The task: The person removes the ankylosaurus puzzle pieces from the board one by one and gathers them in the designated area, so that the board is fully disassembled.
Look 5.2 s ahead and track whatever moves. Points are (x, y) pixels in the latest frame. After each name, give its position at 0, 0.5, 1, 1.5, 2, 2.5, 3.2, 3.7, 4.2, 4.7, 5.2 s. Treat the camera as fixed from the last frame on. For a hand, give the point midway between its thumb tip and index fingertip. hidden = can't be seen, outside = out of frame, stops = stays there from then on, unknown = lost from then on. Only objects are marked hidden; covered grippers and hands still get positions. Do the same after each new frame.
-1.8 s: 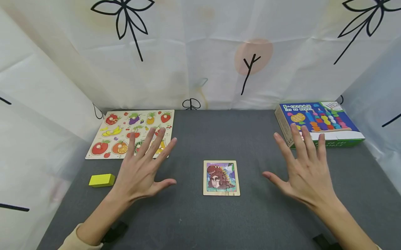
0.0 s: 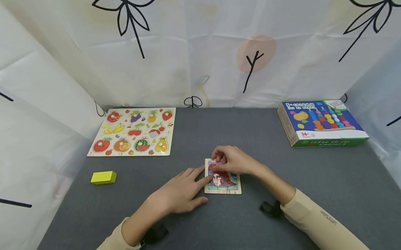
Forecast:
purple corner puzzle piece with red-brown tail club: (212, 167) (212, 166) (212, 166) (212, 166) (212, 166) (213, 165) (226, 161) (245, 160) (251, 159) (251, 160) hidden
right hand: (211, 166) (212, 167) (212, 167) (212, 167) (213, 167) (212, 165) (226, 160) (246, 158) (251, 157) (252, 157) (244, 159)

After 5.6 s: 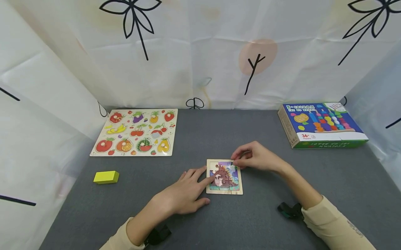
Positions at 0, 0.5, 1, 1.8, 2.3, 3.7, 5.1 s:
purple edge puzzle piece with brown spikes: (224, 166) (223, 165) (222, 165) (222, 165) (223, 165) (260, 157) hidden
right hand: (233, 163) (220, 167) (217, 168) (218, 168) (219, 167) (260, 157) (233, 166)

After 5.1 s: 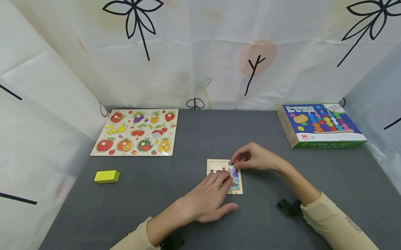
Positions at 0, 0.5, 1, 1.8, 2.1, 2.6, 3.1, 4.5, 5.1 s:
corner puzzle piece with green leaf and white cloud: (232, 167) (233, 167) (233, 167) (233, 166) (234, 165) (251, 162) (272, 159) (280, 163) hidden
right hand: (234, 166) (230, 170) (230, 170) (232, 166) (234, 165) (253, 160) (273, 156) (284, 158) (269, 161)

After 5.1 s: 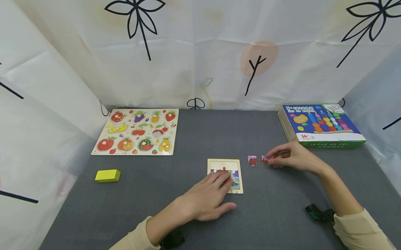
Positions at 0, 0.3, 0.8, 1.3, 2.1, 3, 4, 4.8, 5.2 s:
blue edge puzzle piece with dinosaur head: (214, 172) (214, 172) (214, 172) (214, 172) (216, 175) (216, 175) (225, 172) (253, 170) (255, 172)
left hand: (235, 193) (234, 195) (230, 201) (230, 203) stops
right hand: (269, 161) (258, 161) (238, 165) (219, 169) (212, 173) (214, 174) (224, 169) (254, 167) (256, 170)

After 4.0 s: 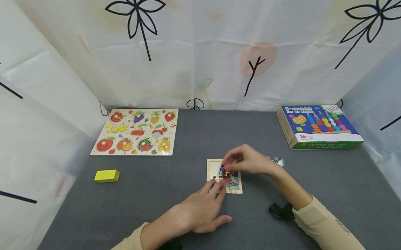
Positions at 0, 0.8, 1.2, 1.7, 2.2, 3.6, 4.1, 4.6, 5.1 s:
blue edge puzzle piece with dinosaur head: (225, 172) (252, 170) (255, 172) stops
red-brown dinosaur body puzzle piece: (226, 178) (226, 178) (226, 178) (226, 178) (226, 178) (225, 174) (225, 172) (241, 174) (261, 173)
right hand: (224, 169) (253, 167) (255, 170) (254, 169) (245, 168) (223, 172) (225, 170) (241, 170) (263, 169)

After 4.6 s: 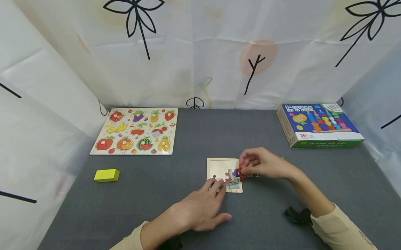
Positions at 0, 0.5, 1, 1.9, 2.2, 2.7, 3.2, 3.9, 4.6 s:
red-brown dinosaur body puzzle piece: (241, 173) (261, 172) (267, 172) stops
right hand: (241, 170) (263, 168) (268, 169) (258, 169) (250, 169) (235, 171) (231, 173) (232, 174) (235, 174)

